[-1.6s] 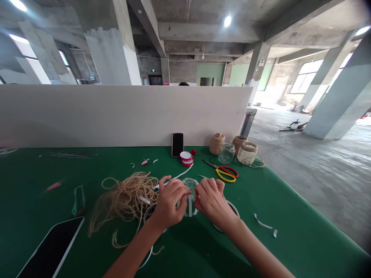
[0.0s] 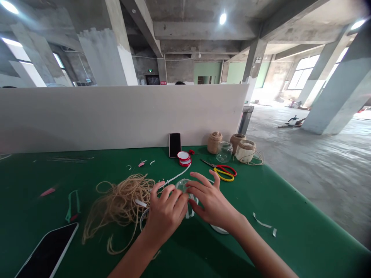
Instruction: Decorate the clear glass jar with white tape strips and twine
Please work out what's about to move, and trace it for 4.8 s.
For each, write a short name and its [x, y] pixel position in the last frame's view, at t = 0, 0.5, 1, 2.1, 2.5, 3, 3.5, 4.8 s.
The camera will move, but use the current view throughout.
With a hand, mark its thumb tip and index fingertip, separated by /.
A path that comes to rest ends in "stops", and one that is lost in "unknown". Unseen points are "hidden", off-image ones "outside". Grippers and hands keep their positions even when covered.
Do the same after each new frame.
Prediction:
left hand: [184, 198]/[187, 198] [184, 196]/[189, 195] [184, 198]/[188, 197] [184, 199]/[187, 197] [183, 199]/[187, 196] [182, 198]/[187, 196] [183, 203]/[186, 202] [136, 247]/[134, 252]

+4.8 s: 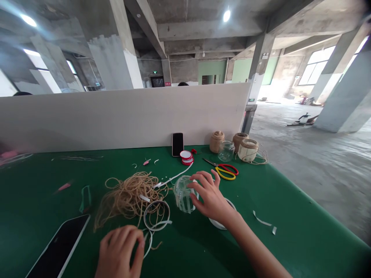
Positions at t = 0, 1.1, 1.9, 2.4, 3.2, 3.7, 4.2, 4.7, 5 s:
clear glass jar with tape strips: [185, 194] [188, 195] [188, 194] [187, 194] [188, 194] [184, 195] [176, 188] [196, 181] [197, 181]
left hand: [139, 237]/[138, 241] [188, 182]/[192, 180] [187, 190]/[191, 189] [187, 187]/[190, 192] [196, 188]/[191, 169] [184, 197]/[185, 170] [165, 178]/[166, 168] [184, 186]/[183, 190] [187, 189]/[188, 194]
right hand: [193, 193]/[189, 189] [193, 209]/[185, 195] [200, 195]/[198, 196] [196, 188]/[196, 191] [209, 210]/[203, 211] [207, 210]/[200, 205] [194, 195]/[186, 190] [202, 191]/[196, 184] [198, 198]/[192, 188]

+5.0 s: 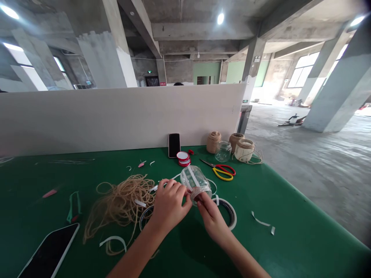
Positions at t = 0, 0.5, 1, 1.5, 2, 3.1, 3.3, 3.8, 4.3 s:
left hand: [185, 193]/[186, 197] [180, 197]/[181, 201] [179, 197]/[182, 200] [179, 199]/[182, 202] [180, 198]/[182, 201] [179, 199]/[181, 204] [180, 200]/[181, 204] [177, 200]/[179, 205] [182, 201]/[182, 202]
right hand: [197, 201]/[190, 191] [197, 210]/[186, 199] [200, 213]/[187, 195] [201, 216]/[187, 199] stops

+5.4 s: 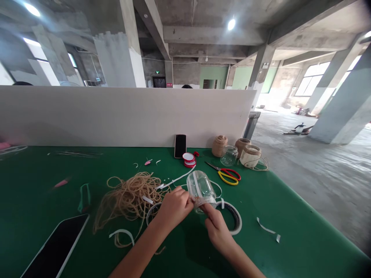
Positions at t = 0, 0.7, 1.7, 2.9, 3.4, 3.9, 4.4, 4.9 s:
curled white tape backing strip: hidden [193, 192] [167, 181] stops
right hand: [208, 220]/[194, 204] [209, 215]/[198, 193] [209, 201]/[202, 198] [204, 216]/[197, 217] [202, 215]/[196, 216] stops

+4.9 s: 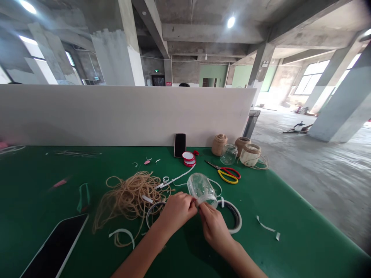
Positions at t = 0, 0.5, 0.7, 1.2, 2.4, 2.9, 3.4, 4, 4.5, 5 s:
curled white tape backing strip: hidden hidden hidden hidden hidden hidden [196, 187] [171, 180] [171, 181] [165, 189]
left hand: [191, 202]/[192, 208] [190, 202]/[192, 207] [192, 202]/[192, 208] [191, 203]/[190, 209] [191, 200]/[191, 206] [195, 198]/[198, 196] [191, 195]/[193, 200] [163, 178]/[162, 182] [168, 180]/[172, 178] [189, 197]/[188, 202]
right hand: [203, 215]/[195, 213] [203, 215]/[194, 211] [203, 215]/[195, 213] [203, 215]/[196, 216] [203, 209]/[197, 210] [203, 205]/[196, 200] [202, 207]/[195, 205] [215, 207]/[210, 194] [214, 203]/[208, 192] [203, 212]/[195, 194]

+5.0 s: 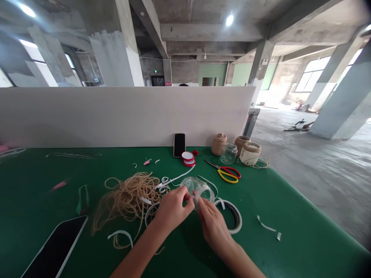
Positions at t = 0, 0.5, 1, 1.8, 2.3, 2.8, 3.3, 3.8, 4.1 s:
left hand: [188, 197]/[187, 202] [187, 204]/[187, 207] [185, 205]/[187, 208] [185, 204]/[185, 208] [186, 203]/[185, 208] [184, 203]/[184, 209] stops
right hand: [202, 212]/[194, 194] [202, 217]/[190, 209] [205, 221]/[193, 217] stops

